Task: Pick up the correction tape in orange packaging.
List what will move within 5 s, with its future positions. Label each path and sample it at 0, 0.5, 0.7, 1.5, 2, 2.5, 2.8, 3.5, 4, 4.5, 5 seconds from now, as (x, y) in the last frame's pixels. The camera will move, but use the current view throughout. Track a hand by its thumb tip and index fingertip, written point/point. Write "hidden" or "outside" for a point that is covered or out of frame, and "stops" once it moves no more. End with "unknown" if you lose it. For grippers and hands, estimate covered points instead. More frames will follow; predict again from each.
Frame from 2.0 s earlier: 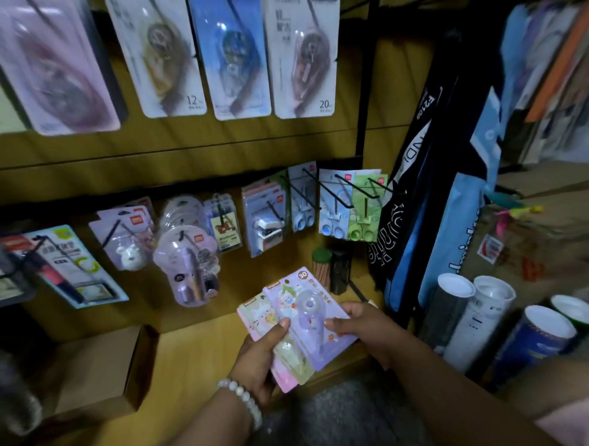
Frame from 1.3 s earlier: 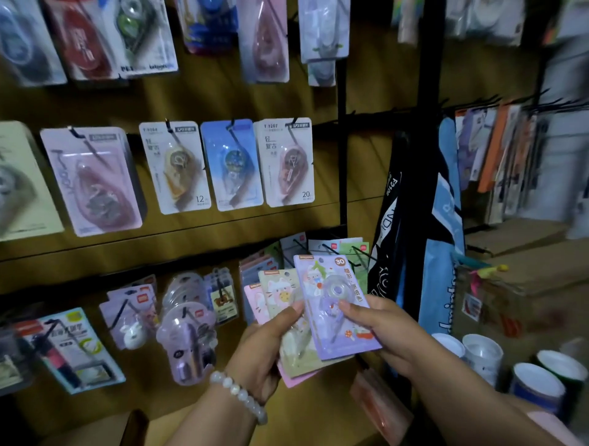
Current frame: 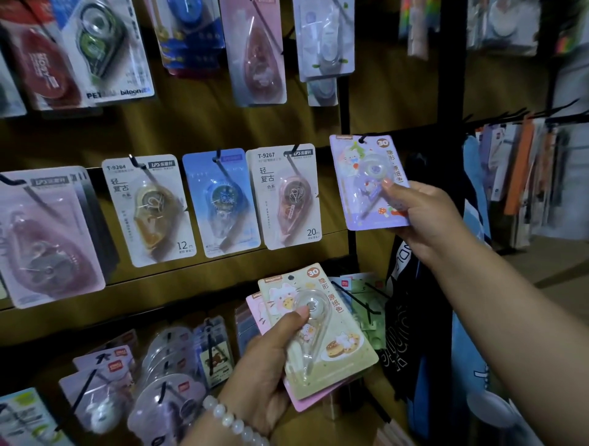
purple correction tape pack: (370, 182) (345, 181) (344, 183) (344, 183) (344, 183) hidden hidden hidden hidden hidden hidden
yellow correction tape pack: (316, 329) (311, 348) (312, 362) (375, 220) (369, 183) (348, 186) (333, 198) (333, 198) (333, 198) (333, 198) hidden
pink correction tape pack: (260, 318) (258, 333) (258, 347) (301, 354) (301, 356) (299, 365) (297, 372) (331, 358) (381, 206) (365, 187) (347, 188)
yellow correction tape pack: hidden hidden hidden hidden hidden hidden hidden (281, 371) (298, 358) (300, 359) (299, 363)
left hand: (320, 315)/(329, 312) (317, 320)/(325, 317) (316, 327)/(325, 324) (307, 322)/(320, 326) (308, 321)/(321, 325) (307, 332)/(318, 335) (306, 338)/(312, 337) (297, 344)/(312, 345) (302, 342)/(315, 342) (304, 343)/(319, 342) (300, 345)/(316, 342)
right hand: (380, 182)/(374, 185) (362, 205)/(379, 216) (327, 281)/(340, 308) (379, 215)/(372, 217) (372, 179)/(370, 188) (361, 210)/(371, 228) (313, 318)/(331, 337) (335, 336)/(331, 342) (392, 200)/(385, 203) (371, 179)/(367, 183) (358, 200)/(372, 219)

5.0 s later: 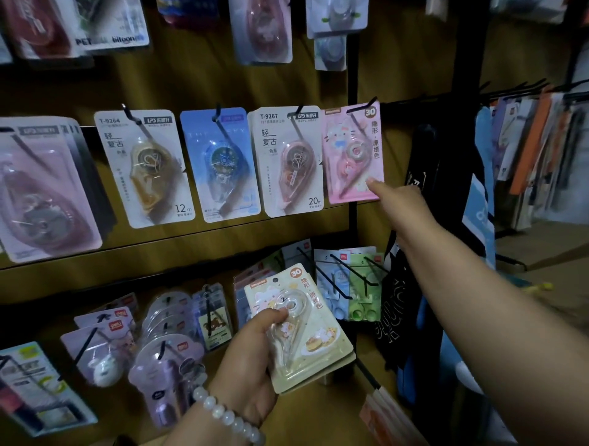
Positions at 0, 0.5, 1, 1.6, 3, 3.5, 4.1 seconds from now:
yellow correction tape pack: (296, 326) (312, 334) (353, 298) (389, 138) (352, 151) stops
yellow correction tape pack: hidden (263, 312) (292, 337) (301, 329) (300, 331) (318, 344) (369, 230)
left hand: (297, 309)/(314, 308) (300, 322)/(316, 313) (293, 329)/(298, 323) (300, 322)/(303, 316) (295, 322)/(301, 317) (304, 332)/(313, 326) (292, 350)/(286, 350)
right hand: (363, 168)/(375, 191) (312, 317)/(327, 332) (358, 290)/(351, 293) (402, 130)/(396, 138) (360, 239)/(356, 254) (320, 336)/(314, 336) (377, 228)/(370, 228)

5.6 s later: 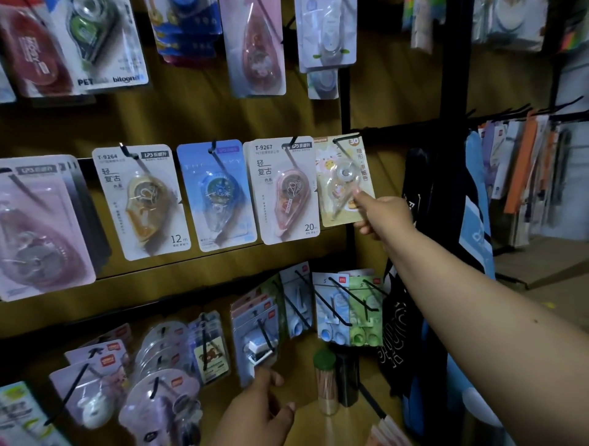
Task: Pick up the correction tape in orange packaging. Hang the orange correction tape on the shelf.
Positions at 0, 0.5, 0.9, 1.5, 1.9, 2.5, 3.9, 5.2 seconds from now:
orange correction tape pack: hidden hidden hidden hidden outside outside outside (469, 182)
orange correction tape pack: (387, 436) (387, 436) (387, 436) (387, 436) (376, 431) outside outside (424, 336)
orange correction tape pack: hidden hidden hidden hidden outside outside hidden (394, 321)
left hand: (297, 395)/(285, 379) (330, 443)/(320, 439) outside outside outside outside outside (373, 300)/(373, 298)
right hand: (354, 185)/(358, 209) (378, 324)/(394, 351) (402, 424)/(415, 442) outside outside outside outside (455, 192)/(453, 198)

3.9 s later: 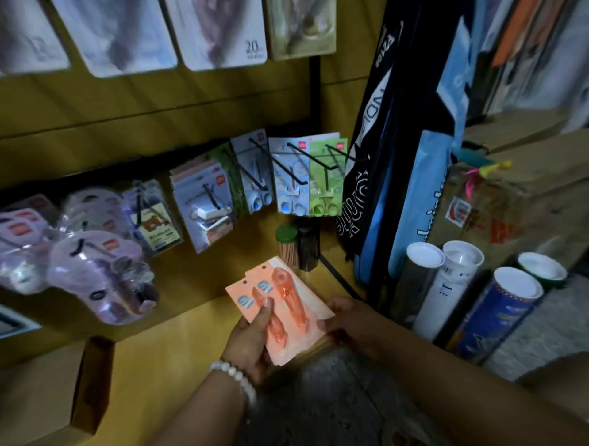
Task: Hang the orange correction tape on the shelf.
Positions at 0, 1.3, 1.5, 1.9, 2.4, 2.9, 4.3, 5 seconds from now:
orange correction tape pack: (290, 302) outside outside outside outside outside hidden hidden
orange correction tape pack: (260, 313) (315, 133) (321, 127) (331, 135) (313, 143) (389, 55) outside outside
orange correction tape pack: hidden (350, 151) (351, 146) (355, 150) (342, 211) (308, 167) (310, 185) (323, 171)
left hand: (275, 298)/(282, 300) (327, 124)/(328, 127) (329, 122)/(335, 125) (338, 127)/(344, 136) (300, 122)/(328, 137) (312, 111)/(324, 147) (303, 158)/(311, 171) (302, 143)/(321, 151)
right hand: (316, 326)/(315, 317) outside outside outside (333, 97)/(338, 135) (375, 86)/(374, 90) outside/(374, 6) (314, 166)/(307, 168)

